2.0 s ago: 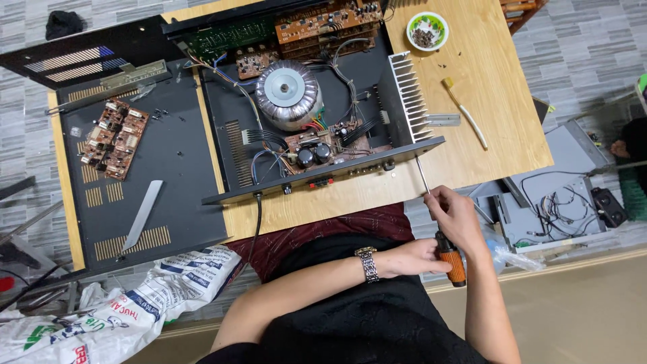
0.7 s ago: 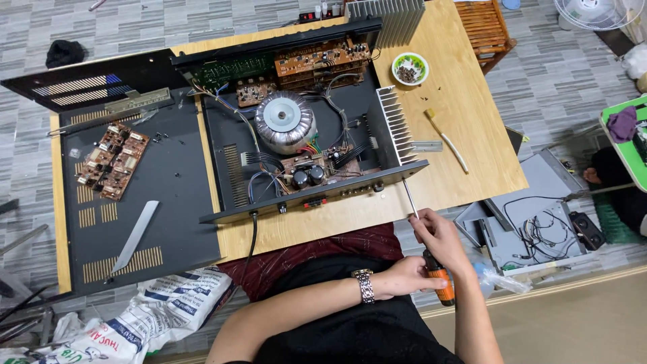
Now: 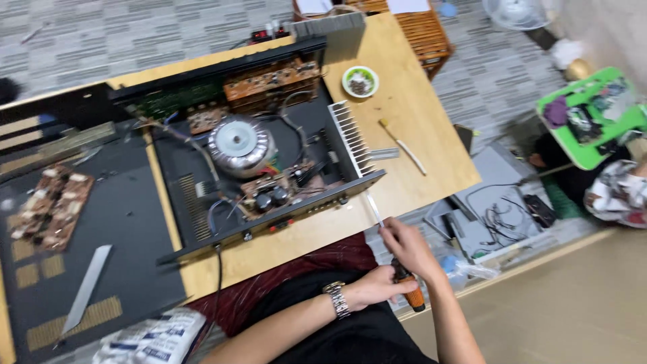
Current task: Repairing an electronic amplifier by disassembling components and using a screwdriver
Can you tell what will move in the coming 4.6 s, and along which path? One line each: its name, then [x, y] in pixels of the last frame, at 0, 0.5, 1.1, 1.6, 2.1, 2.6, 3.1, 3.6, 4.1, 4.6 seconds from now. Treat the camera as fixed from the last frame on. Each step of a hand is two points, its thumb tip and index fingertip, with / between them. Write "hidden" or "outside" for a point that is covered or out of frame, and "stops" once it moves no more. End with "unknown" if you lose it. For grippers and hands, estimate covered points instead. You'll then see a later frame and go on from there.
orange-handled screwdriver: [394, 255] [410, 180] [416, 229] [399, 252] stops
left hand: [418, 285]/[416, 285] [420, 292]/[424, 289] [418, 281]/[422, 255] [420, 287]/[420, 279] [419, 285]/[417, 276] [420, 284]/[417, 275] [418, 282]/[416, 276] [417, 281]/[414, 275] [419, 283]/[415, 275] [416, 284]/[414, 286]
right hand: [380, 231]/[383, 236] [418, 166]/[415, 176] [412, 208]/[406, 219] [384, 224]/[383, 233] [383, 222]/[380, 232] [383, 219]/[378, 231] [382, 219]/[377, 231] [382, 218]/[377, 230] [381, 219]/[376, 231] [381, 223]/[382, 238]

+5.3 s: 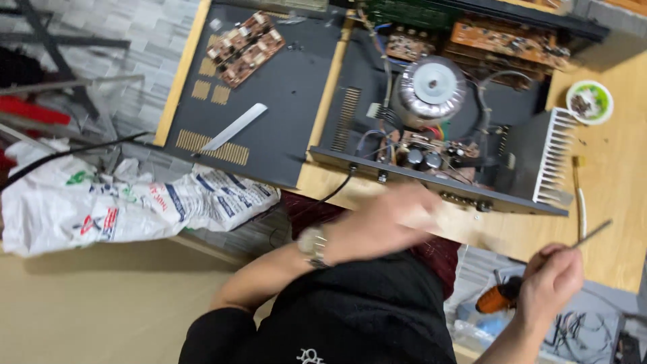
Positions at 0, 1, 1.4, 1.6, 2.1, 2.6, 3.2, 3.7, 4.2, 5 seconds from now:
orange-handled screwdriver: [541, 271] [514, 257] [510, 261] [510, 269] [480, 267] [443, 266] [425, 264] [413, 275] [406, 270] [403, 266]
open amplifier chassis: [445, 106] [462, 108] [473, 109] [479, 111] stops
small dark screw: [294, 78] [294, 78] [294, 78] [294, 78] hidden hidden hidden hidden [411, 259] hidden
left hand: [438, 230]/[440, 217] [410, 181]/[400, 174] [429, 188]/[415, 182] [424, 172]/[411, 160] [304, 94]/[296, 81] [294, 88]/[299, 93] [394, 145]/[397, 145] [421, 265]/[422, 260] [401, 255]/[403, 254] [401, 253]/[398, 252]
right hand: [568, 249]/[542, 255] [540, 238]/[519, 243] [536, 243]/[513, 251] [535, 248]/[513, 258] [501, 264]/[477, 261] [444, 261]/[431, 267] [431, 262]/[415, 271] [403, 268]/[402, 278] [393, 259]/[398, 274] [399, 260]/[397, 274]

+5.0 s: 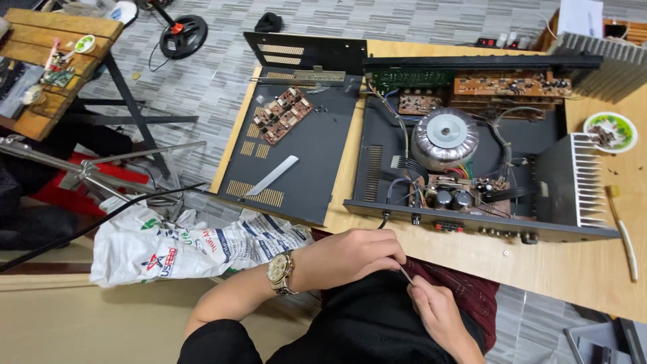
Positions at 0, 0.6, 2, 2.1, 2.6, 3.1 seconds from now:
orange-handled screwdriver: [422, 294] [422, 294] [418, 248] [422, 236] [330, 280] [336, 271]
small dark screw: hidden hidden [468, 199] [484, 180] [360, 238] [357, 218]
left hand: [398, 266]/[398, 267] [393, 268]/[396, 268] [387, 261]/[393, 226] [382, 274]/[383, 249] [317, 321]/[318, 318] [336, 319]/[326, 313]
right hand: [415, 287]/[417, 304] [415, 287]/[417, 302] [431, 235]/[412, 262] [431, 217]/[415, 247] [338, 248]/[330, 268] [338, 239]/[334, 251]

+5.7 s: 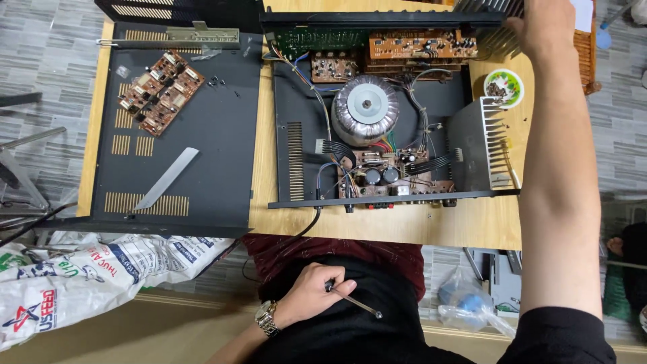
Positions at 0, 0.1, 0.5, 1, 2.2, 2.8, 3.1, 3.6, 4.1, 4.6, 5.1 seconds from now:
orange-handled screwdriver: [344, 294] [344, 293] [347, 289] [351, 290] [295, 302] [270, 299] [253, 309] [278, 327] [300, 319] [310, 303] [305, 288]
finned aluminium heatsink: [500, 25] [496, 26] [458, 33] [380, 46] [369, 175] [359, 254] [357, 256] [379, 314] [387, 331] [381, 315] [376, 302]
small dark screw: [379, 314] [379, 313] [385, 308] [393, 307] [293, 345] [223, 328] [194, 359] [247, 351] [288, 344] [322, 327] [316, 297]
left hand: [353, 282]/[329, 291] [354, 281]/[330, 290] [355, 279]/[329, 287] [354, 279]/[330, 286] [329, 275]/[317, 274] [315, 321]/[308, 225] [306, 330]/[285, 218] [314, 318]/[327, 277] [339, 330]/[350, 299] [334, 308]/[345, 282] [315, 294]/[339, 271]

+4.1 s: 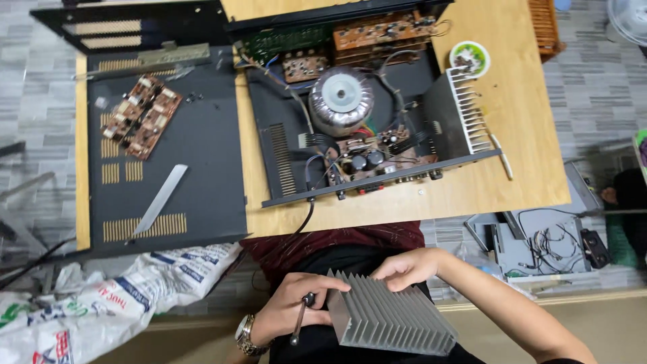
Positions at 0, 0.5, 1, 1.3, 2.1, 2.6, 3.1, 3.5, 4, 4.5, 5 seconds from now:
orange-handled screwdriver: [302, 314] [312, 299] [306, 286] [304, 283] [221, 285] [249, 283] [263, 283] [269, 282] [270, 280] [273, 282] [277, 282]
finned aluminium heatsink: [389, 312] [382, 299] [376, 287] [372, 282] [325, 169] [271, 119] [277, 133] [270, 142] [269, 148] [269, 153] [265, 154]
small dark screw: [294, 341] [326, 320] [317, 294] [313, 285] [146, 281] [190, 269] [221, 266] [235, 264] [241, 264] [245, 265] [253, 265]
left hand: [341, 319]/[347, 287] [335, 300]/[342, 273] [317, 290]/[336, 264] [326, 293]/[333, 265] [267, 259]/[279, 267] [289, 263]/[301, 273] [299, 266]/[308, 273] [301, 265]/[311, 272] [304, 265]/[312, 273] [307, 267]/[314, 275] [308, 269]/[318, 274]
right hand: [390, 289]/[379, 304] [384, 279]/[359, 268] [387, 329]/[383, 275] [378, 292]/[373, 267] [340, 164]/[314, 162] [271, 116]/[256, 116] [273, 137]/[267, 138] [276, 141]/[262, 149] [278, 146]/[260, 155] [282, 152]/[255, 164] [266, 152]/[265, 159]

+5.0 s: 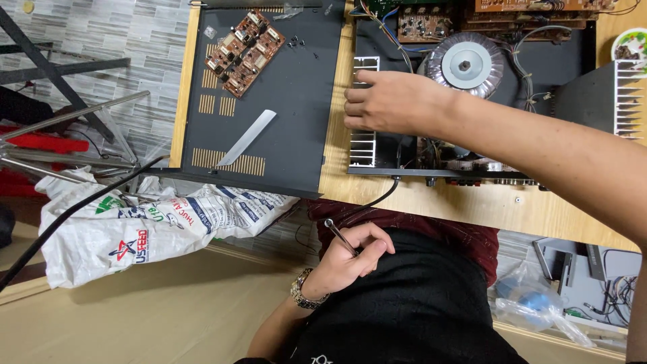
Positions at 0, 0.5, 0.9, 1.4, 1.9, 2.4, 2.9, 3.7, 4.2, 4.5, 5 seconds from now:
orange-handled screwdriver: [349, 246] [350, 247] [350, 247] [349, 248] [346, 247] [346, 241] [346, 242] [348, 245] [344, 244] [325, 234] [326, 219]
finned aluminium heatsink: [365, 113] [367, 116] [367, 116] [366, 117] [368, 114] [375, 115] [377, 116] [377, 116] [380, 117] stops
small dark screw: [329, 222] [330, 224] [329, 225] [328, 226] [318, 225] [307, 213] [307, 212] [309, 216] [302, 214] [279, 216] [290, 213]
left hand: [384, 243]/[392, 251] [385, 245]/[394, 252] [387, 244]/[392, 252] [385, 245]/[390, 253] [385, 241]/[390, 252] [389, 239]/[392, 252] [388, 239]/[392, 252] [388, 240]/[392, 253] [384, 238]/[389, 250] [360, 214]/[366, 203] [350, 196]/[344, 172]
right hand: [366, 110]/[363, 118] [368, 113]/[365, 123] [372, 120]/[360, 124] [374, 122]/[358, 124] [370, 123]/[352, 121] [377, 121]/[349, 116] [381, 119]/[356, 115] [382, 121]/[357, 115] [390, 126]/[364, 121] [472, 157]/[478, 130] [634, 202]/outside

